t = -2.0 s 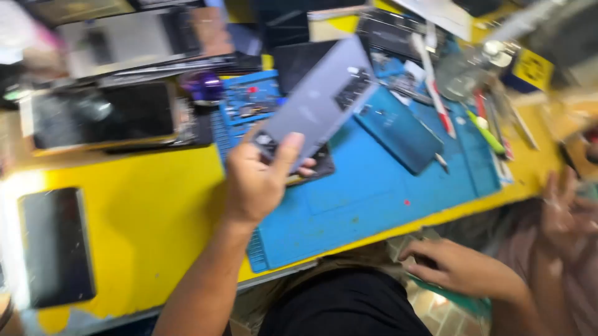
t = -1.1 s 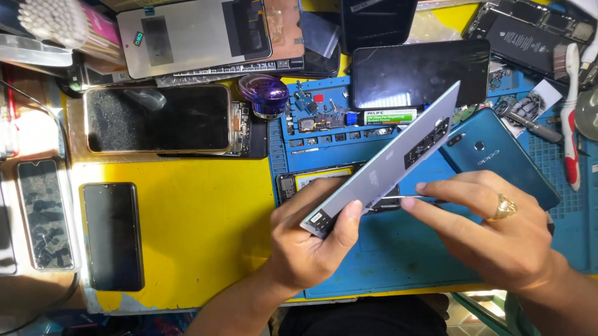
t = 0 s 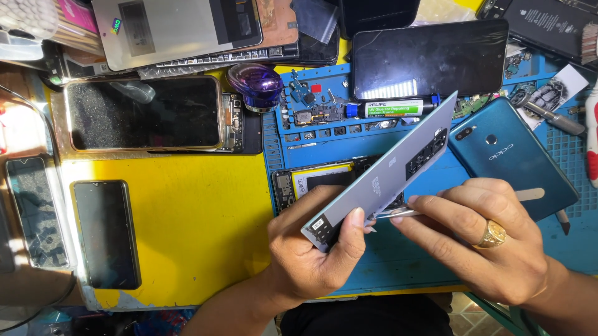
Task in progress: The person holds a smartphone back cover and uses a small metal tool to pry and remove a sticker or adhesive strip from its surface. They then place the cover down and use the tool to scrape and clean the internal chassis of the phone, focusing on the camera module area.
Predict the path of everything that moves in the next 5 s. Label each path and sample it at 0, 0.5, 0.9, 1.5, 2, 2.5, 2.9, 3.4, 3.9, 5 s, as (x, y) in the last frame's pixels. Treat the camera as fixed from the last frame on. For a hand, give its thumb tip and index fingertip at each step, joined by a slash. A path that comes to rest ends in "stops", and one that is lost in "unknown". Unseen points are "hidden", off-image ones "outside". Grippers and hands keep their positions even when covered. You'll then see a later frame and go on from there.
grey smartphone back cover: (385, 175) (383, 177) (386, 176) (395, 182) (403, 187) (406, 190) (393, 178) (393, 177) (393, 171) (389, 166)
small thin metal pry tool: (394, 214) (390, 214) (375, 229) (384, 209) (384, 209) (385, 210) (385, 211) (388, 212) (393, 212) (384, 208)
left hand: (355, 212)/(364, 204) (353, 212)/(362, 207) (354, 215)/(359, 207) (359, 227)/(368, 197) (359, 232)/(370, 205) (364, 236)/(372, 206) (361, 221)/(366, 193) (362, 221)/(369, 195) (361, 215)/(364, 192) (357, 213)/(361, 195)
right hand: (413, 224)/(400, 210) (409, 221)/(395, 213) (425, 232)/(389, 218) (406, 213)/(397, 203) (408, 210)/(396, 200) (411, 214)/(396, 203) (402, 217)/(386, 204) (390, 224)/(384, 214) (384, 232)/(391, 216) (384, 227)/(385, 215)

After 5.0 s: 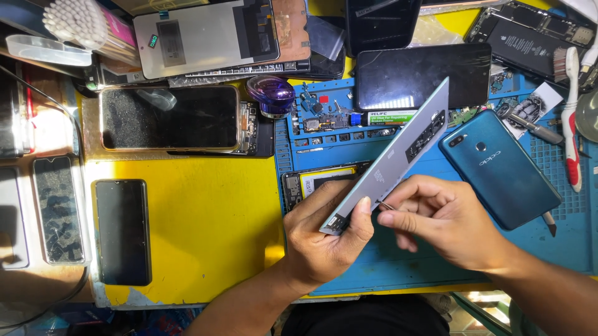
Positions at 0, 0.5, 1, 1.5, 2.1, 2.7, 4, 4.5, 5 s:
grey smartphone back cover: (391, 161) (395, 160) (391, 159) (398, 163) (393, 160) (393, 166) (387, 173) (381, 174) (378, 173)
small thin metal pry tool: (386, 205) (384, 206) (386, 204) (390, 204) (387, 206) (393, 195) (389, 197) (404, 197) (378, 209)
left hand: (363, 202)/(366, 187) (363, 203)/(369, 189) (363, 204)/(367, 187) (369, 204)/(374, 182) (364, 204)/(369, 181) (365, 204)/(371, 184) (357, 194)/(363, 198) stops
right hand: (386, 222)/(387, 212) (393, 204)/(380, 212) (388, 220)/(389, 210) (386, 219)/(383, 206) (386, 223)/(387, 205) (400, 194)/(406, 192) (436, 186)/(396, 192) (415, 199)/(389, 193) (422, 206)/(391, 199)

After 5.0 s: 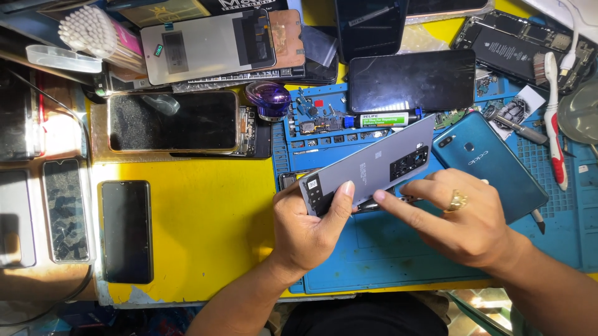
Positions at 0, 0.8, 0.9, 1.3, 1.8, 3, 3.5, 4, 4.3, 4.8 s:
grey smartphone back cover: (369, 170) (371, 174) (373, 174) (372, 174) (386, 174) (311, 173) (274, 180) (272, 197) (276, 188) (276, 182)
small thin metal pry tool: (370, 205) (367, 205) (371, 204) (371, 210) (431, 169) hidden (367, 204) (361, 202) (360, 208) (352, 230)
left hand: (350, 187)/(353, 193) (352, 190)/(351, 199) (352, 189)/(352, 201) (351, 191)/(348, 196) (355, 201)/(351, 217) (329, 221)/(352, 129) (327, 204)/(332, 166) (330, 199)/(329, 170) (330, 197)/(278, 134) (326, 196)/(273, 131)
right hand: (411, 202)/(382, 195) (407, 215)/(377, 198) (384, 216)/(385, 200) (400, 212)/(384, 202) (433, 171)/(435, 166) (438, 165)/(420, 112) (380, 207)/(376, 195) (394, 201)/(368, 192) (392, 207)/(365, 198) (361, 234)/(358, 219)

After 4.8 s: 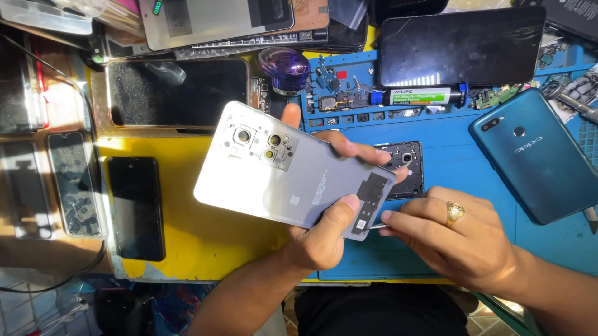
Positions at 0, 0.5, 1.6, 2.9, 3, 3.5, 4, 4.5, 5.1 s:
grey smartphone back cover: (294, 173) (296, 175) (299, 200) (276, 161) (277, 159) (302, 164) (317, 169) (322, 172) (319, 167)
small thin metal pry tool: (377, 226) (372, 231) (392, 194) hidden hidden hidden (398, 224) (396, 216) (393, 213)
left hand: (353, 191)/(292, 111) (354, 193)/(296, 110) (364, 209)/(363, 166) (334, 191)/(283, 97) (333, 191)/(285, 96) (355, 208)/(331, 107) (368, 209)/(350, 119) (370, 210)/(355, 118) (365, 208)/(343, 117)
right hand: (387, 231)/(386, 215) (399, 226)/(377, 221) (426, 191)/(400, 187) (446, 224)/(437, 220) (418, 272)/(400, 265) outside/(336, 315) (411, 232)/(407, 217) (419, 221)/(404, 208) (404, 218)/(402, 207)

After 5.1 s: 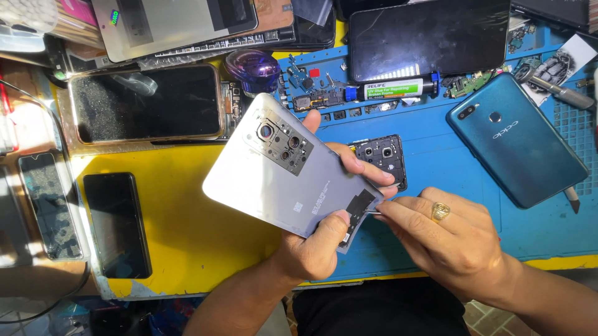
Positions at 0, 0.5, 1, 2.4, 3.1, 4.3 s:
right hand: (385, 215)/(382, 205) (385, 217)/(379, 204) (379, 219)/(376, 205) (402, 213)/(387, 204) (400, 213)/(387, 204) (388, 221)/(379, 211)

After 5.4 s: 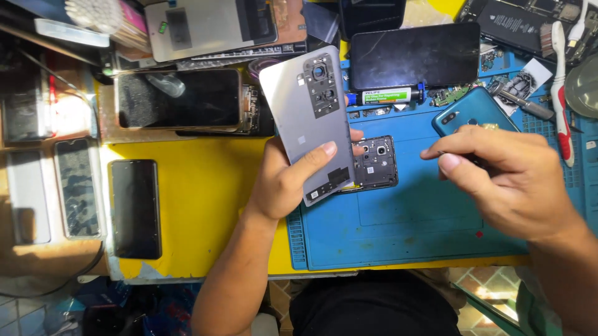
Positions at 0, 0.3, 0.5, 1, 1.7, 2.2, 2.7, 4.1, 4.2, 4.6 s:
grey smartphone back cover: (310, 126) (289, 123) (282, 127) (230, 184) (270, 220) (352, 227) (331, 230) (342, 145) stops
open phone chassis with exposed battery: (366, 164) (366, 164) (366, 164) (366, 164) (366, 164) (366, 164) (348, 169) (372, 205) stops
grey precision screwdriver: (528, 106) (528, 106) (528, 106) (528, 106) (528, 106) (528, 106) (528, 106) (560, 75) (527, 125) (420, 177)
left hand: (334, 148)/(349, 121) (307, 143)/(318, 141) (294, 150)/(297, 142) (221, 190)/(219, 185) (235, 211)/(251, 197) (345, 212)/(349, 194) (344, 196)/(353, 148) (366, 234)/(370, 192) (369, 219)/(368, 190) (363, 191)/(373, 182)
right hand: (443, 157)/(432, 157) (457, 143)/(445, 146) (457, 137)/(447, 140) (467, 109)/(460, 97) (430, 143)/(425, 118) (583, 138)/(580, 130) (370, 269)/(356, 224) (546, 85)/(576, 60) (485, 141)/(544, 76) (408, 191)/(429, 150)

